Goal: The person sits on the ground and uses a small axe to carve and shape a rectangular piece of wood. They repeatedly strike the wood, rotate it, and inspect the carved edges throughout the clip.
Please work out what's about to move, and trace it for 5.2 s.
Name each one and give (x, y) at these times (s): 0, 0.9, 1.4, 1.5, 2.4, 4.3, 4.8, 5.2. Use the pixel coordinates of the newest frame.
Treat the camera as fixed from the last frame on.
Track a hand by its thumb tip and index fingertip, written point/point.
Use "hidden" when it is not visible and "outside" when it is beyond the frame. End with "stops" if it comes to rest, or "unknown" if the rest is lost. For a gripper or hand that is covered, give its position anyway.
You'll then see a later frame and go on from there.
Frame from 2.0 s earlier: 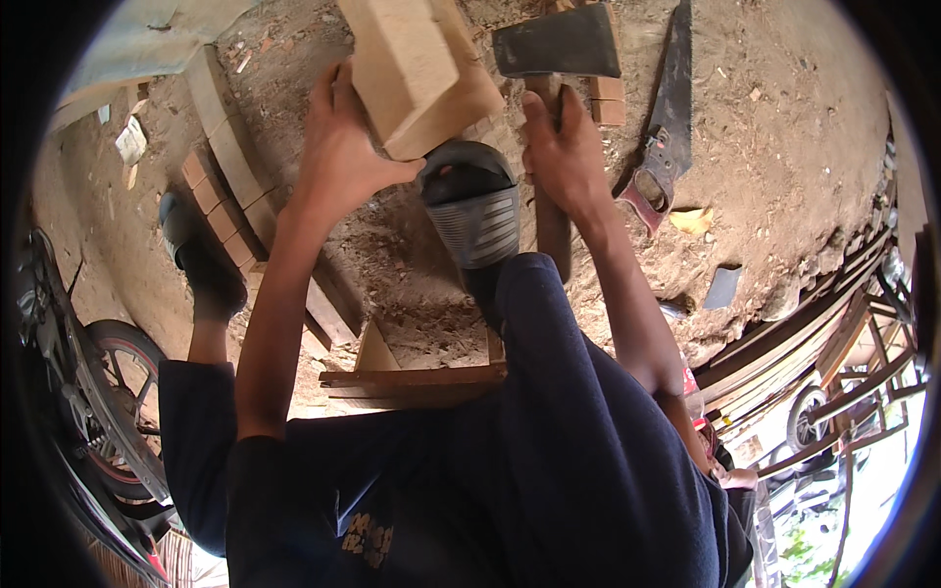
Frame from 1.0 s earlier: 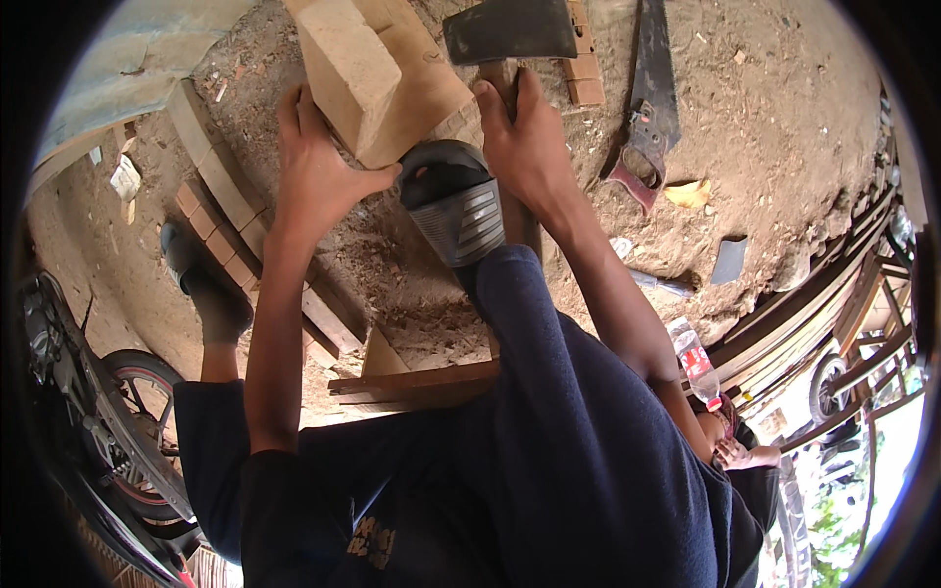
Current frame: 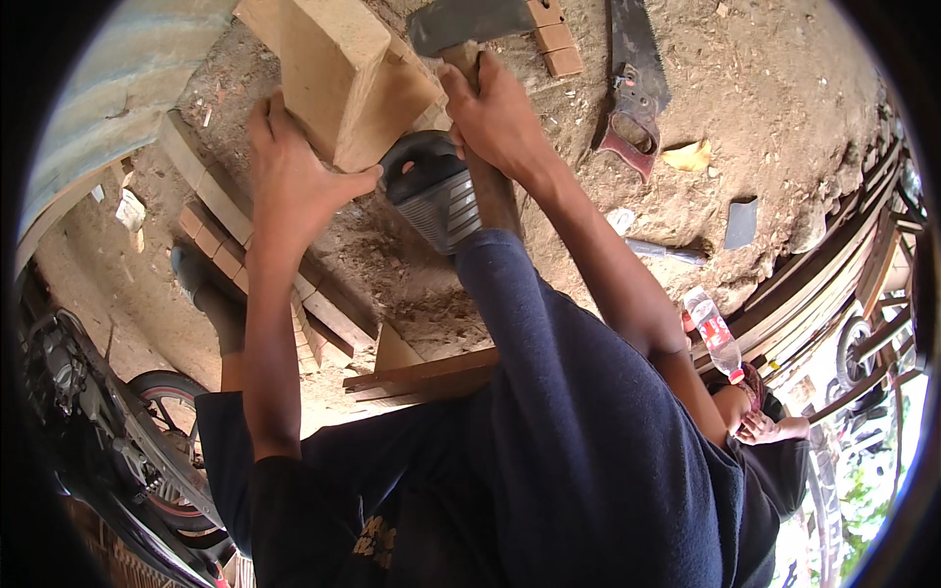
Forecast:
small axe with wooden handle: (468, 76) (475, 99) (459, 97) (462, 85) (456, 82) (510, 86) stops
square light wooden board: (335, 76) (348, 79) (345, 79) (343, 80) (315, 80) (314, 161) (321, 170) (392, 193)
left hand: (363, 167)/(280, 88) (367, 169)/(269, 90) (366, 168)/(278, 98) (364, 168)/(278, 101) (362, 175)/(276, 109) (268, 211)/(352, 198) (317, 162)/(304, 141) (399, 217)/(385, 178)
right hand: (438, 77)/(454, 88) (450, 86)/(464, 106) (436, 83)/(447, 104) (437, 75)/(444, 98) (427, 78)/(441, 93) (313, 112)/(324, 95) (339, 136)/(359, 122) (394, 148)/(447, 211)

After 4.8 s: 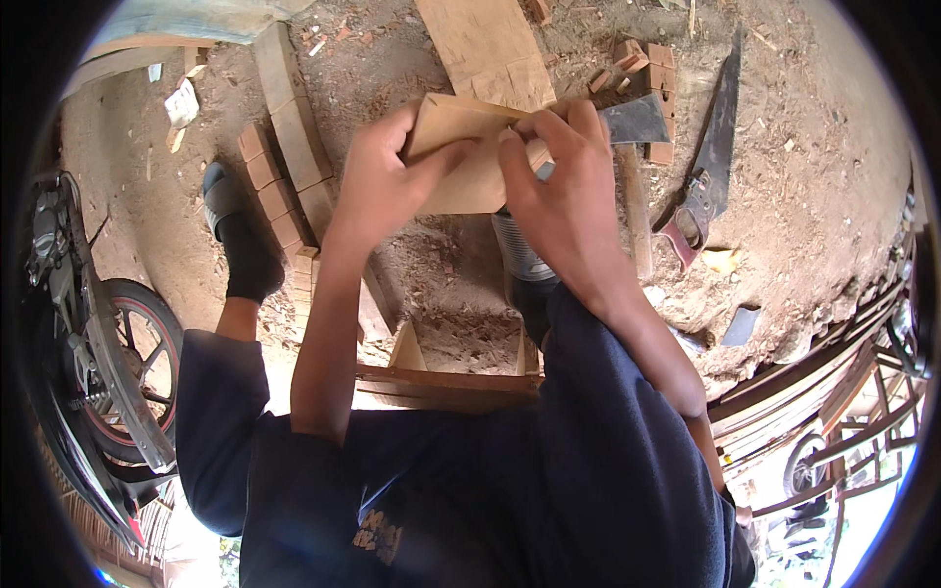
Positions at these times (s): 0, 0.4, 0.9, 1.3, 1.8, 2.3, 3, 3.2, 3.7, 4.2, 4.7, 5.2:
square light wooden board: (468, 156) (544, 212) (542, 230) (533, 230) (532, 236) (532, 223) (533, 221) (530, 221) (430, 151) (344, 119) (318, 146) (364, 161)
short rectangular wooden plank: hidden (423, 137) (423, 137) (423, 137) (423, 137) (423, 137) (423, 137) (423, 137) (423, 137) (423, 137) (385, 138) (388, 149)
small metal nail: hidden hidden hidden hidden hidden (560, 234) (560, 232) (560, 235) (482, 119) (415, 40) (379, 49) hidden
left hand: (465, 147)/(456, 120) (529, 233)/(544, 197) (510, 268)/(543, 216) (495, 255)/(532, 214) (490, 256)/(534, 208) (496, 254)/(533, 204) (499, 243)/(539, 205) (496, 236)/(528, 198) (419, 135)/(409, 118) (304, 124)/(307, 113) (319, 151)/(316, 159) (391, 221)/(386, 99)
right hand: (510, 137)/(525, 134) (573, 178)/(585, 248) (564, 214)/(604, 270) (569, 254)/(573, 226) (551, 270)/(534, 200) (571, 247)/(564, 237) (565, 246)/(564, 250) (565, 244)/(566, 248) (568, 199)/(566, 210) (418, 50)/(413, 60) (389, 58)/(392, 63) (371, 73)/(371, 87)

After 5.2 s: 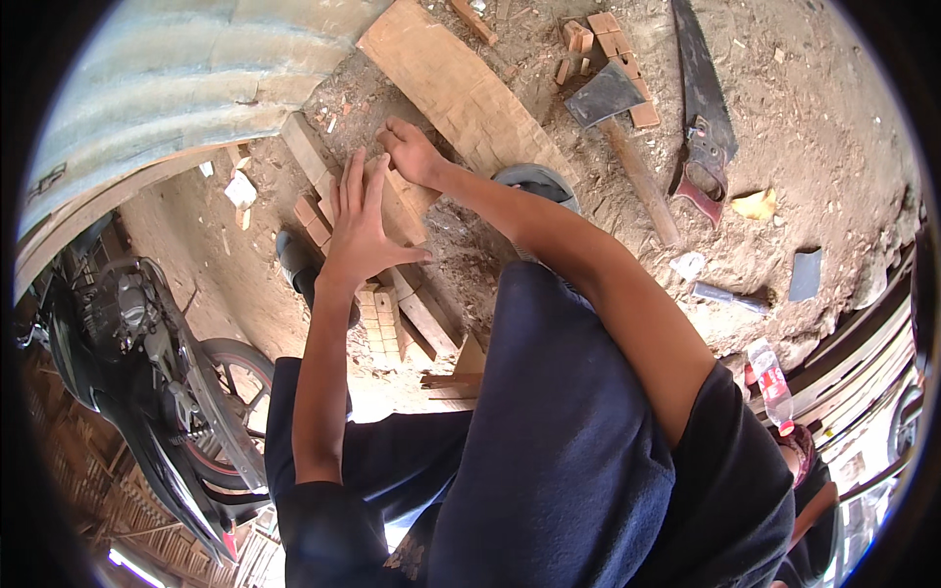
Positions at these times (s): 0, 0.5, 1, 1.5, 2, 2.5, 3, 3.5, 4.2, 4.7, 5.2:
short rectangular wooden plank: (413, 193) (417, 198) (429, 173) (434, 172) (425, 162) (434, 157) (430, 157) (428, 173) (414, 201) (416, 210) (418, 179)
small metal nail: hidden hidden hidden (473, 174) hidden hidden hidden (528, 130) (549, 139) hidden hidden
left hand: (421, 250)/(381, 158) (424, 241)/(394, 173) (452, 213)/(407, 157) (453, 206)/(423, 169) (449, 210)/(419, 178) (438, 197)/(422, 177) (433, 190)/(416, 185) (415, 186)/(399, 181) (415, 252)/(381, 190) (429, 232)/(412, 182) (431, 216)/(415, 188)
right hand: (376, 137)/(382, 147) (378, 139)/(377, 147) (424, 121)/(436, 140) (456, 177)/(453, 173) (440, 190)/(409, 175) (450, 206)/(411, 177) (443, 188)/(415, 174) (536, 124)/(531, 118) (554, 137)/(549, 127) (417, 190)/(399, 183) (432, 202)/(411, 201)

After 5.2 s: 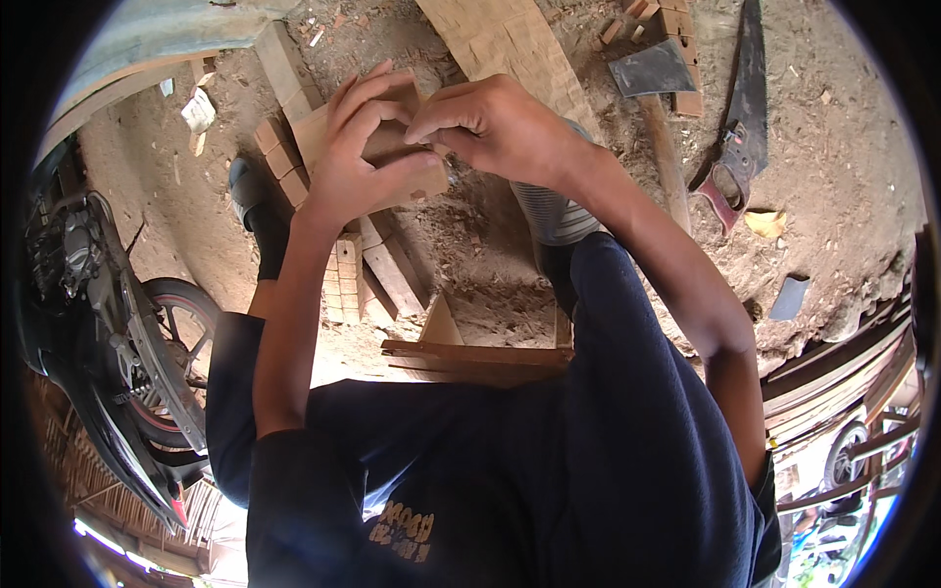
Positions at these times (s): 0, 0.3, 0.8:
short rectangular wooden plank: (418, 109) (421, 100) (440, 124)
left hand: (429, 156)/(416, 119) (426, 155)/(410, 138) (417, 153)/(409, 149)
right hand: (437, 140)/(412, 134) (435, 149)/(413, 142) (434, 174)/(418, 70)

